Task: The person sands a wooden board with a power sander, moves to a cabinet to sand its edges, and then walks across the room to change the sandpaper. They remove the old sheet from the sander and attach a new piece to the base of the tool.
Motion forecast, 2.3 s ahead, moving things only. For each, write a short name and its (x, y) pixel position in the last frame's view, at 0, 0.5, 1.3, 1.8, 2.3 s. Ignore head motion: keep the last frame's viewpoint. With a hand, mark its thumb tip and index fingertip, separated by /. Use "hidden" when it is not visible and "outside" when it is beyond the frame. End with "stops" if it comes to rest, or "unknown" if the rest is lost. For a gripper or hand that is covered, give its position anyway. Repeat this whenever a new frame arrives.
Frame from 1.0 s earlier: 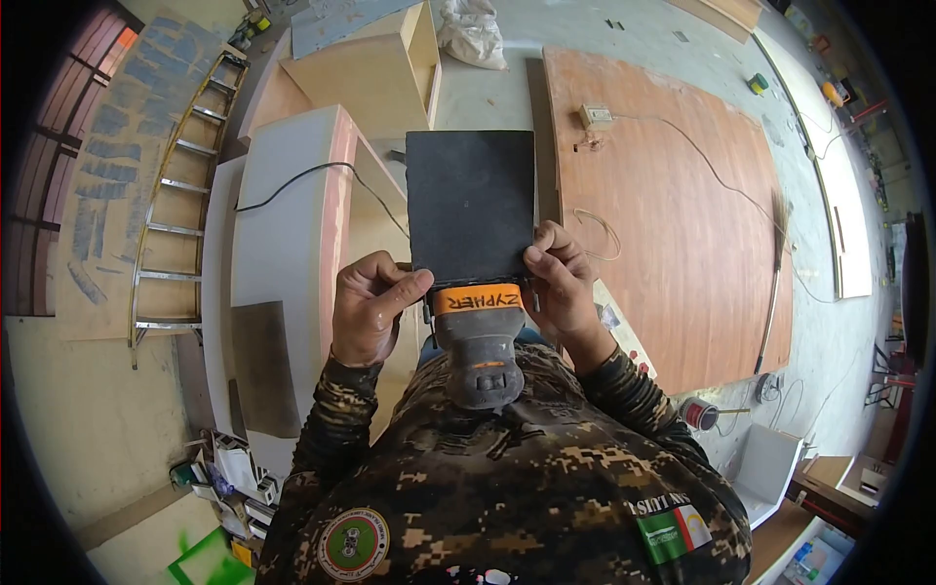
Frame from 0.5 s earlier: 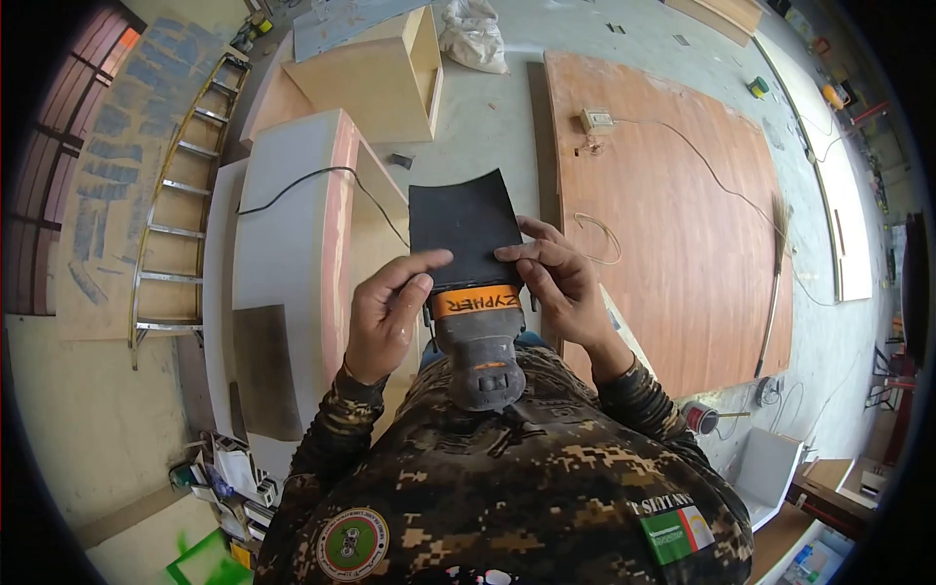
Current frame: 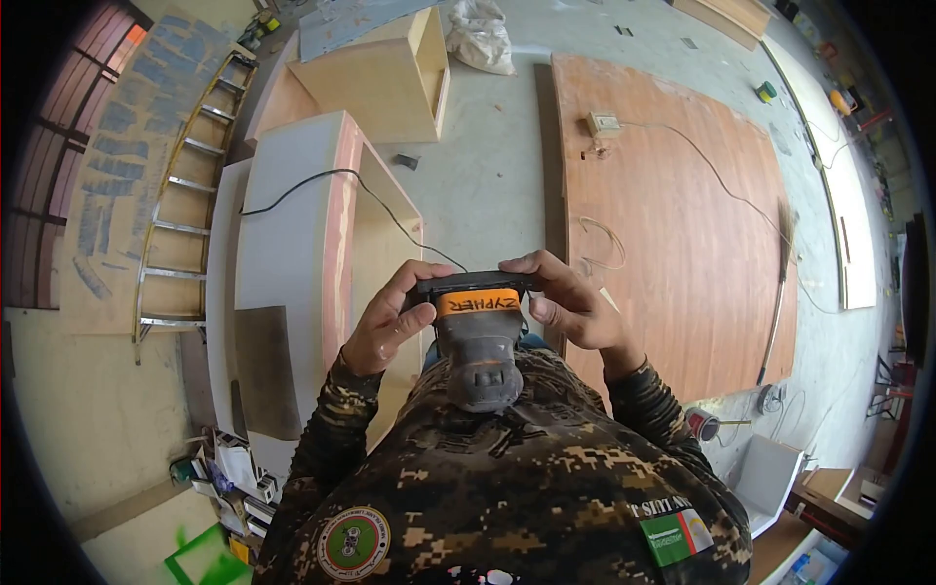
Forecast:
orange and grey power sander: (480, 339) (506, 328) (504, 226) (430, 126) (423, 120)
black sandpaper sheet: (471, 276) (504, 267) (461, 148) (441, 95) (399, 94)
left hand: (432, 300)/(447, 275) (466, 308)/(477, 257) (466, 236)/(454, 209) (399, 110)/(423, 126) (410, 124)/(382, 117)
right hand: (530, 310)/(506, 271) (552, 311)/(536, 264) (520, 264)/(557, 205) (472, 132)/(430, 125) (492, 9)/(496, 34)

